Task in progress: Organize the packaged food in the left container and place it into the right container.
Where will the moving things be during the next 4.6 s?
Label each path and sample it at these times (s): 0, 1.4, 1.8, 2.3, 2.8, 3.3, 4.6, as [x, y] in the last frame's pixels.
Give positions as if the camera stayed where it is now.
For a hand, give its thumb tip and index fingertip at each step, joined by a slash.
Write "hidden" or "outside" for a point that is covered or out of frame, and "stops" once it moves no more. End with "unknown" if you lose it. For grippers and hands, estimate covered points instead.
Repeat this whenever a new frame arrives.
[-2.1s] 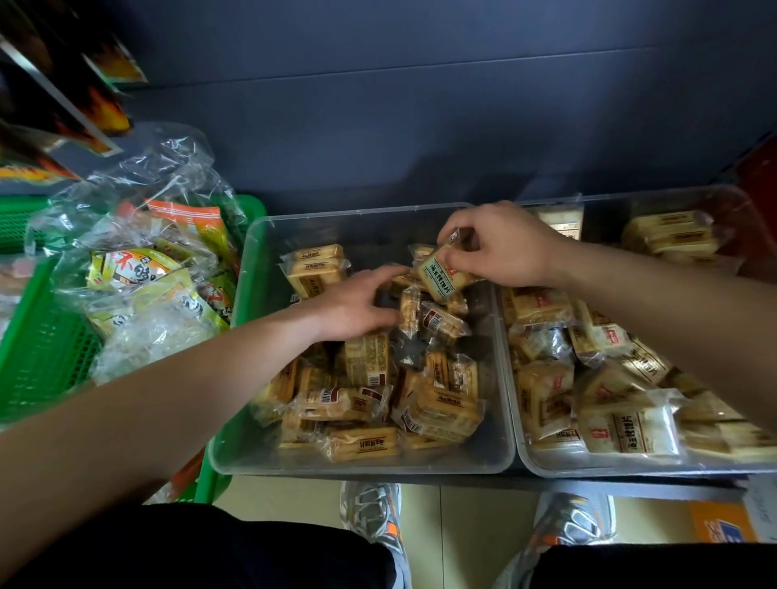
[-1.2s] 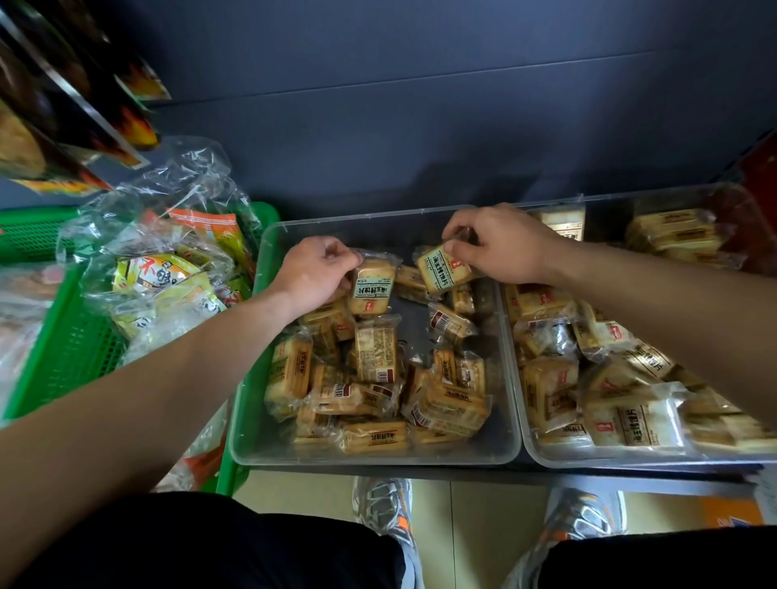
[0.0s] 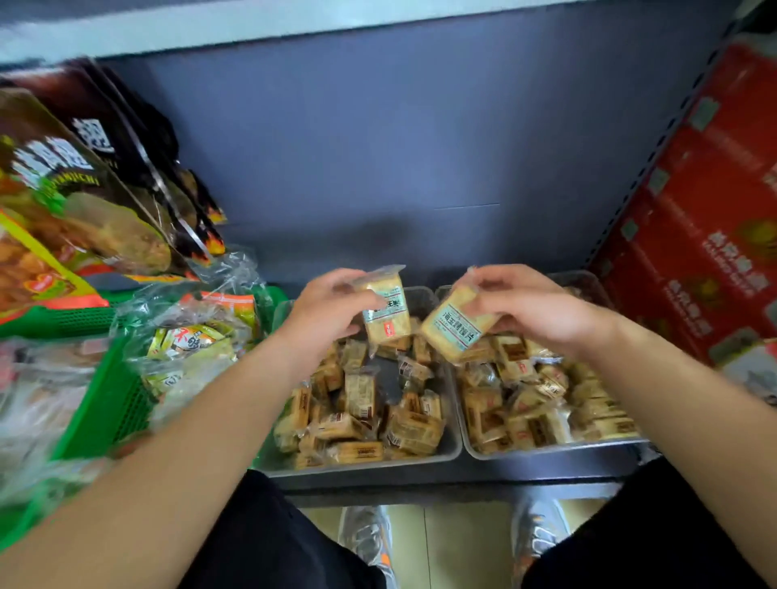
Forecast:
cracker packet with blue label: [458, 324] [579, 321] hidden hidden hidden hidden hidden
cracker packet with blue label: [385, 307] [491, 282] [503, 270] [527, 292] [513, 306] [527, 309] [521, 316]
cracker packet with brown label: hidden [546, 336] [537, 336] [554, 370] stops
left hand: [385, 302]/[377, 277] [496, 289]/[476, 257] [507, 281]/[493, 250] [530, 310]/[525, 273] [506, 319]/[514, 285] [529, 320]/[522, 297] [369, 347]/[353, 318]
right hand: [463, 312]/[452, 299] [574, 316]/[568, 308] [524, 345]/[515, 324] [557, 327]/[548, 326] [567, 325]/[559, 306] [565, 324]/[559, 308] [418, 324]/[416, 298]

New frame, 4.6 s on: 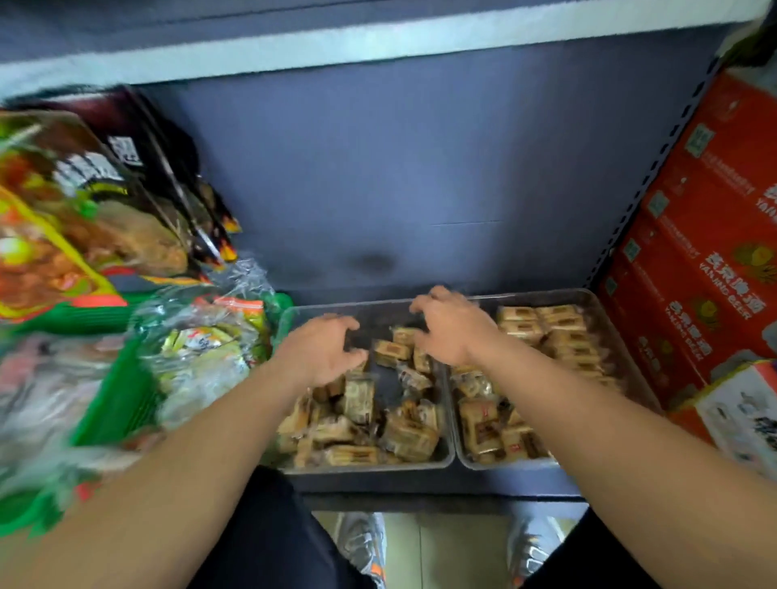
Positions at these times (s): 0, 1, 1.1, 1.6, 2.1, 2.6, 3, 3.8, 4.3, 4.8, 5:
cracker packet with blue label: hidden [378, 365] [378, 365] [372, 367] [356, 348] [316, 343] [307, 341] [312, 341] [308, 344] [338, 339] [389, 322]
cracker packet with brown label: [358, 398] [358, 398] [358, 398] [358, 398] [358, 398] [356, 397] [351, 395] [343, 416] stops
left hand: [366, 353]/[353, 326] [333, 363]/[327, 338] [332, 362]/[326, 339] [333, 366]/[328, 347] [343, 348]/[335, 333] [316, 347]/[307, 323] [305, 341]/[298, 315] [306, 340]/[297, 316] [304, 344]/[297, 321] [335, 342]/[327, 319] [381, 327]/[375, 303]
right hand: [413, 333]/[414, 309] [382, 371]/[388, 342] [378, 366]/[389, 350] [372, 390]/[374, 357] [364, 372]/[356, 345] [355, 393]/[355, 367] [353, 413]/[348, 390] [387, 355]/[384, 326] [374, 387]/[386, 346] [372, 339]/[367, 318] [389, 337]/[391, 323]

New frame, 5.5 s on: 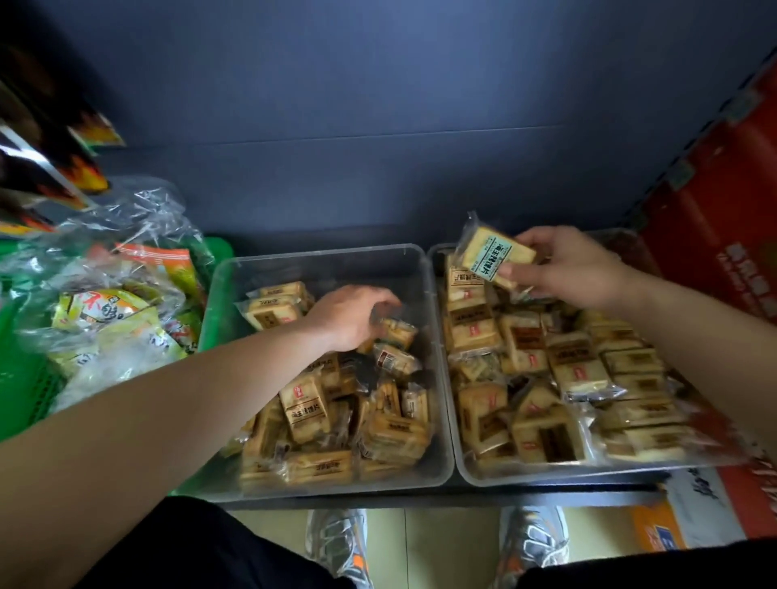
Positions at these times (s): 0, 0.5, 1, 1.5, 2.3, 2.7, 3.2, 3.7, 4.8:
cracker packet with blue label: [494, 255] [502, 244] [483, 251] [461, 253] [468, 299] [467, 289] [459, 285] [605, 256] [636, 280]
cracker packet with blue label: [395, 330] [390, 308] [397, 274] [426, 268] [474, 273] [475, 265] [466, 261] [618, 236] [652, 258]
cracker packet with brown label: [395, 359] [395, 359] [395, 359] [395, 359] [395, 359] [391, 342] [363, 334] [362, 332] hidden
left hand: [388, 327]/[399, 299] [382, 301]/[384, 294] [346, 239]/[356, 245] [388, 233]/[395, 227] [380, 348]/[384, 312] [377, 344]/[388, 324] [349, 328]/[347, 311] [432, 269]/[437, 260] [591, 374]/[565, 303]
right hand: [496, 271]/[498, 257] [507, 255]/[505, 244] [506, 277]/[479, 262] [482, 273]/[461, 244] [477, 308]/[477, 266] [475, 299]/[477, 258] [465, 295]/[467, 254] [615, 269]/[615, 235] [644, 289]/[650, 254]

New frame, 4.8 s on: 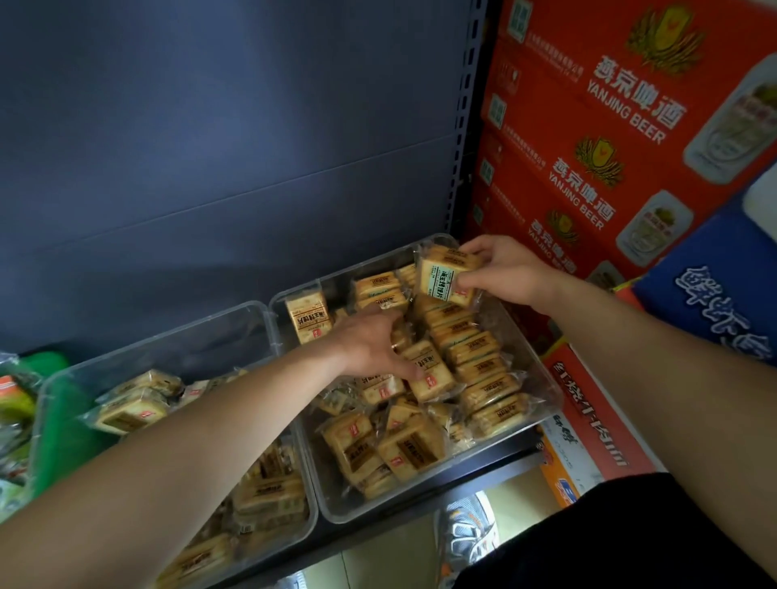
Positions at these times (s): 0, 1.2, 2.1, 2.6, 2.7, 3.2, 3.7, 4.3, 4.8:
cracker packet with blue label: [444, 281] [396, 334] stops
cracker packet with blue label: [450, 259] [390, 311] [388, 315] stops
cracker packet with brown label: [427, 370] [400, 393] [411, 374] stops
left hand: [428, 376]/[407, 314] [366, 386]/[373, 378] [369, 325]/[367, 318] [378, 326]/[381, 317] [377, 326]/[380, 317] [384, 343]/[377, 320] [353, 326]/[357, 313] [157, 507]/[163, 460] [183, 557]/[187, 525]
right hand: [451, 287]/[456, 253] [408, 343]/[382, 297] [406, 325]/[396, 299] [402, 323]/[393, 297] [405, 325]/[394, 297] [405, 337]/[398, 303] [394, 311]/[395, 298] [302, 459]/[296, 398] [240, 522]/[243, 496]

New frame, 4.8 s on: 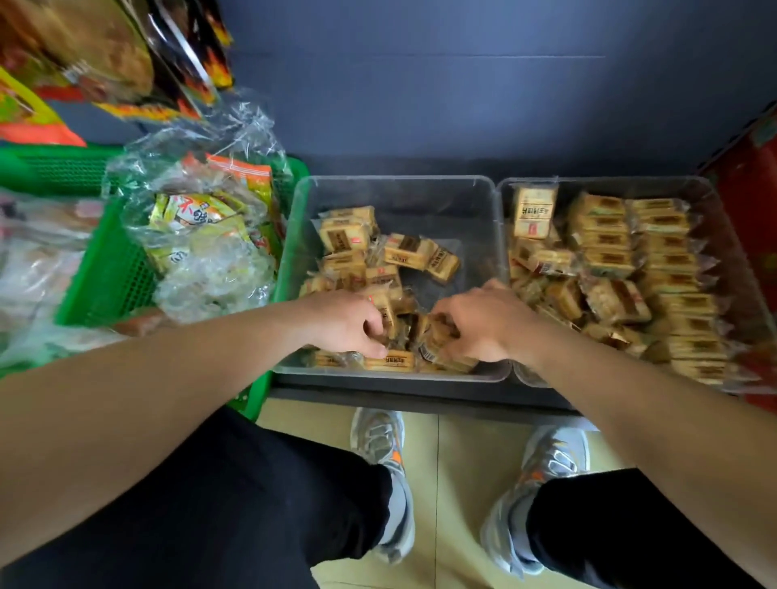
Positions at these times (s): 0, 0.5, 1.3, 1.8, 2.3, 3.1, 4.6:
cracker packet with brown label: [408, 251] [408, 251] [408, 251] [408, 251] [397, 240] [403, 235] [403, 235]
cracker packet with blue label: hidden hidden [349, 326] [349, 326] [349, 326] [358, 300] [300, 240]
cracker packet with brown label: [442, 344] [441, 282] hidden hidden hidden hidden hidden
cracker packet with brown label: hidden hidden [367, 254] [377, 253] [349, 242] hidden [335, 266]
left hand: [391, 352]/[383, 335] [382, 306]/[379, 289] [341, 344]/[356, 277] [362, 289]/[350, 250] [354, 265]/[359, 244] [360, 278]/[354, 275] [291, 232]/[289, 223]
right hand: [437, 348]/[440, 331] [445, 264]/[443, 222] [384, 314]/[400, 260] [415, 266]/[415, 220] [393, 251]/[394, 219] [358, 324]/[368, 302] [372, 345]/[374, 320]

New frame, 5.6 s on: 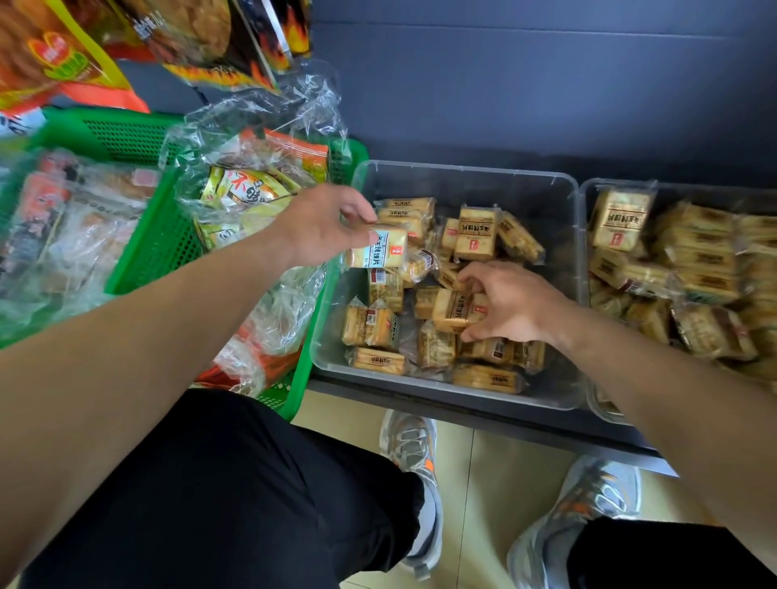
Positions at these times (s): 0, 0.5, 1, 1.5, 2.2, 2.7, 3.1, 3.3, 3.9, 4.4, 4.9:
cracker packet with blue label: [378, 247] [367, 227] [380, 227] [398, 228] [353, 188] [339, 184] [340, 183] [330, 180] [339, 181] [357, 189] [333, 172]
cracker packet with blue label: [380, 327] [378, 323] [443, 258] [430, 238] [368, 213] [353, 207] [356, 206] [346, 203] [355, 205] [371, 214] [350, 195]
cracker packet with brown label: [458, 308] [453, 318] [448, 329] [448, 329] [448, 329] [448, 329] [448, 329] [448, 329] [448, 329] [448, 329] hidden
cracker packet with brown label: [385, 288] [385, 288] [385, 288] [385, 288] [385, 288] [385, 288] [385, 288] [379, 288] [415, 247] [435, 262] [435, 262]
cracker packet with brown label: [415, 265] [415, 265] [415, 265] [415, 265] [415, 265] [393, 241] [383, 261] stops
left hand: [377, 235]/[376, 221] [359, 216]/[354, 203] [373, 217]/[378, 210] [423, 206]/[419, 209] [370, 217]/[351, 173] [361, 212]/[338, 169] [360, 210]/[340, 165] [351, 205]/[329, 163] [358, 210]/[339, 165] [376, 218]/[359, 168] [356, 206]/[333, 163]
right hand: [460, 339]/[457, 278] [388, 335]/[361, 297] [443, 258]/[443, 240] [442, 235]/[442, 227] [392, 273]/[412, 236] [415, 233]/[417, 226] [398, 271]/[391, 250] [379, 291]/[375, 260] [422, 256]/[416, 224] [467, 329]/[455, 298] [374, 315]/[358, 285]

